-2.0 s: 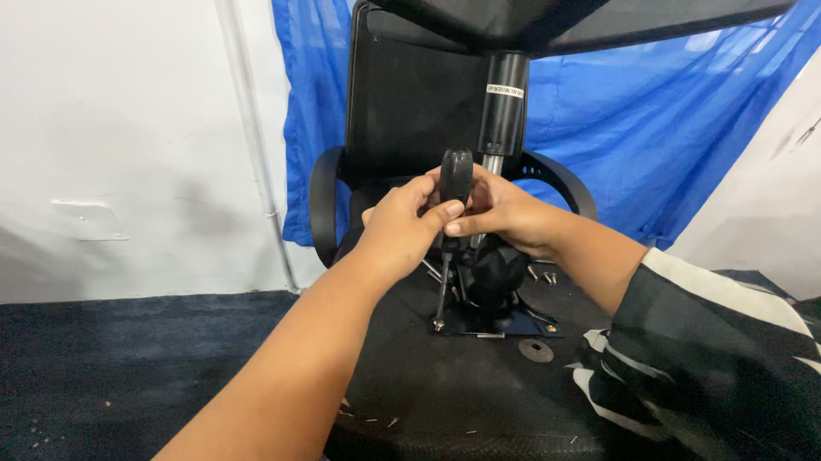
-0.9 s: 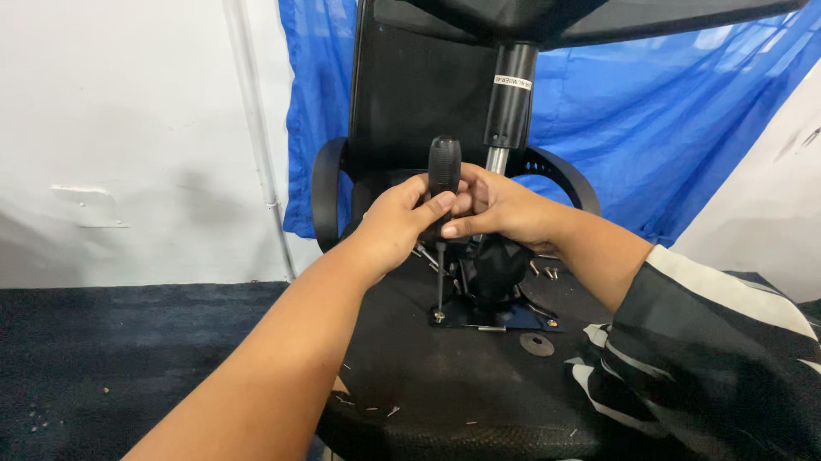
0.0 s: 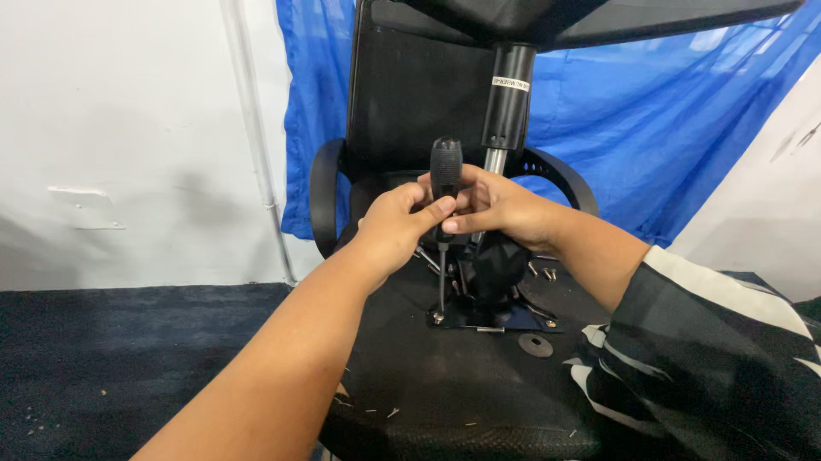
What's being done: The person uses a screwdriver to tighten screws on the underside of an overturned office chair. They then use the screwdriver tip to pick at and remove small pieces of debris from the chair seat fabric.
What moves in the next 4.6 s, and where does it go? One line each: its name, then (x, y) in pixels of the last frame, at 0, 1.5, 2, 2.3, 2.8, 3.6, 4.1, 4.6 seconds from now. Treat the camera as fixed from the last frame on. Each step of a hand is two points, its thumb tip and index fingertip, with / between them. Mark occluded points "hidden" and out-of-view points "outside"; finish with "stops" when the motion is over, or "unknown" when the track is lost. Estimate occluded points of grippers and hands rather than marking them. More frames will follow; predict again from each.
black-handled screwdriver: (445, 205) (442, 208) (464, 187) (458, 194) (457, 197) (466, 205) (467, 206) (454, 207)
left hand: (452, 201)/(447, 210) (455, 198)/(469, 210) (446, 331)/(438, 315) (441, 321)/(432, 312) stops
right hand: (445, 227)/(424, 183) (441, 235)/(417, 200) (457, 190)/(444, 170) (451, 202)/(443, 183) (449, 205)/(444, 186) (461, 223)/(446, 202) (460, 224)/(451, 206) (440, 232)/(438, 213)

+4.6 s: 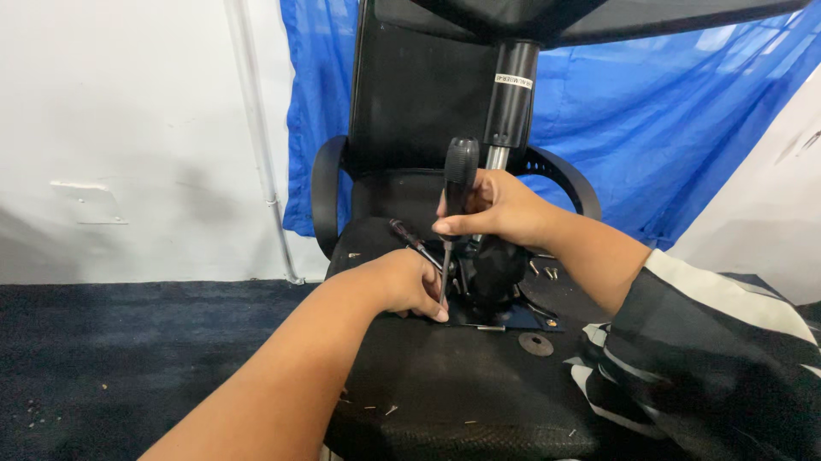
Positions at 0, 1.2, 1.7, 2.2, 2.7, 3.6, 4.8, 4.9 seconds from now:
left hand: (440, 320)/(432, 310) (453, 200)/(438, 204) (445, 206)/(442, 216) (467, 231)/(463, 232) (448, 324)/(435, 311) (441, 316)/(432, 311) (444, 323)/(434, 312) (443, 322)/(433, 310)
right hand: (440, 232)/(438, 213) (436, 235)/(429, 174) (449, 192)/(429, 190) (450, 194)/(437, 185) (456, 188)/(448, 180) (461, 180)/(457, 181) (463, 176)/(447, 174) (463, 174)/(446, 171)

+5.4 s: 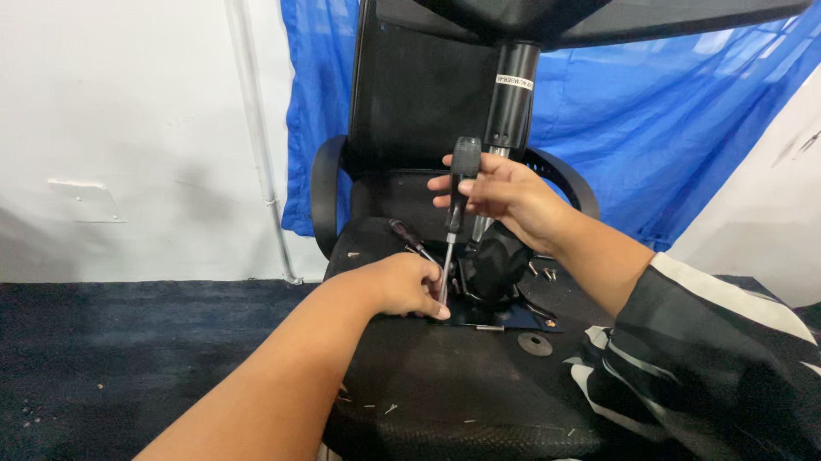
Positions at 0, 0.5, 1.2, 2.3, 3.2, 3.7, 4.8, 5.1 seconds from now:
left hand: (444, 318)/(434, 306) (443, 314)/(434, 303) (441, 317)/(437, 307) (460, 247)/(438, 245) (467, 213)/(452, 220) (453, 209)/(470, 209) (468, 218)/(461, 220) (455, 207)/(473, 215)
right hand: (464, 186)/(444, 164) (450, 211)/(432, 183) (432, 216)/(436, 174) (440, 218)/(440, 157) (456, 178)/(455, 141) (467, 164)/(447, 163) (458, 178)/(462, 171) (467, 163)/(452, 180)

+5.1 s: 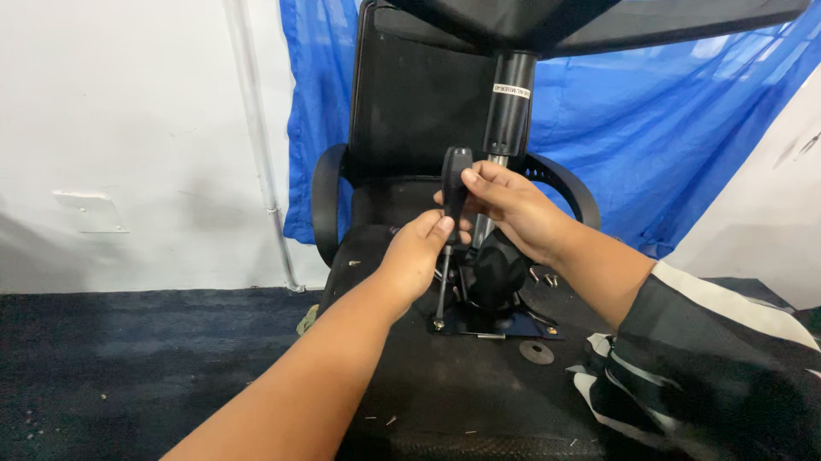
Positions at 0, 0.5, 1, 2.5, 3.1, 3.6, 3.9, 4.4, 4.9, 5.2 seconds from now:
left hand: (455, 214)/(473, 222) (466, 228)/(450, 230) (457, 218)/(475, 231) (440, 330)/(438, 316) (441, 318)/(435, 304) (449, 324)/(439, 314) (444, 325)/(433, 314) stops
right hand: (466, 171)/(451, 188) (464, 181)/(450, 179) (458, 191)/(449, 183) (472, 178)/(457, 182) (472, 176)/(458, 177) (471, 178)/(456, 179) (471, 175)/(457, 177) (472, 175)/(456, 173) (461, 203)/(445, 174) (453, 226)/(431, 194)

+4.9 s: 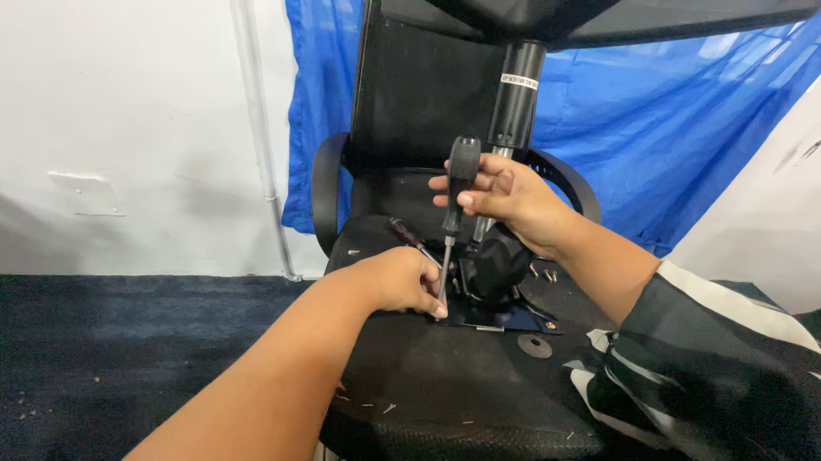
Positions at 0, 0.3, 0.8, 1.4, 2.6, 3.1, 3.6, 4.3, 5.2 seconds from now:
black-handled screwdriver: (454, 206) (446, 207) (448, 205) (444, 205) (452, 207) (449, 207) (450, 208) (457, 209) (437, 205)
left hand: (439, 317)/(433, 310) (440, 320)/(433, 310) (438, 324)/(440, 313) (440, 322)/(445, 315) (443, 320)/(440, 310) (442, 322)/(439, 311) (444, 321)/(446, 314) (453, 198)/(431, 203) (448, 204)/(433, 188)
right hand: (462, 198)/(447, 168) (454, 221)/(432, 189) (441, 226)/(435, 171) (440, 230)/(431, 209) (433, 234)/(430, 199) (447, 225)/(435, 209) (451, 234)/(429, 204) (435, 241)/(452, 221) (451, 223)/(430, 175)

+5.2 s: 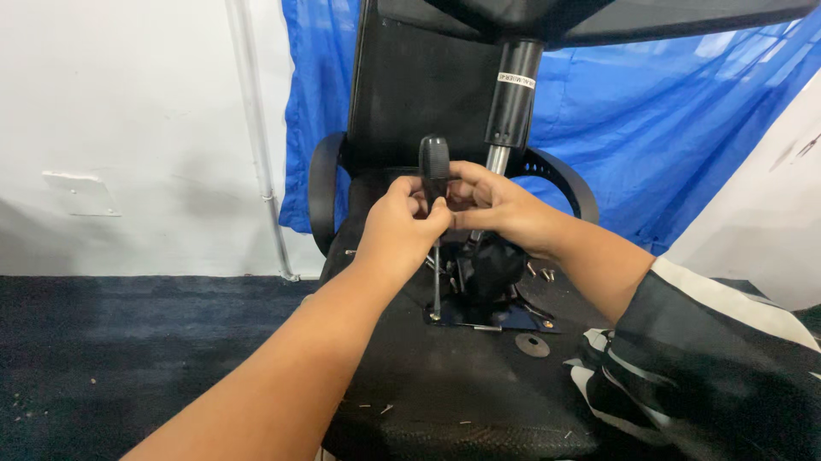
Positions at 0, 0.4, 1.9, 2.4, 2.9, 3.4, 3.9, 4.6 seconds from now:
black-handled screwdriver: (435, 205) (436, 204) (444, 206) (453, 208) (452, 208) (448, 206) (450, 208) (464, 208)
left hand: (445, 205)/(430, 188) (454, 198)/(436, 198) (461, 215)/(443, 194) (471, 220)/(444, 202) (455, 225)/(449, 199) (462, 224)/(450, 220) (465, 231)/(457, 225) (443, 325)/(436, 314)
right hand: (449, 224)/(427, 175) (448, 225)/(435, 182) (452, 191)/(440, 181) (455, 192)/(434, 172) (452, 192)/(434, 181) (456, 188)/(438, 184) (457, 193)/(444, 187) (463, 184)/(460, 180)

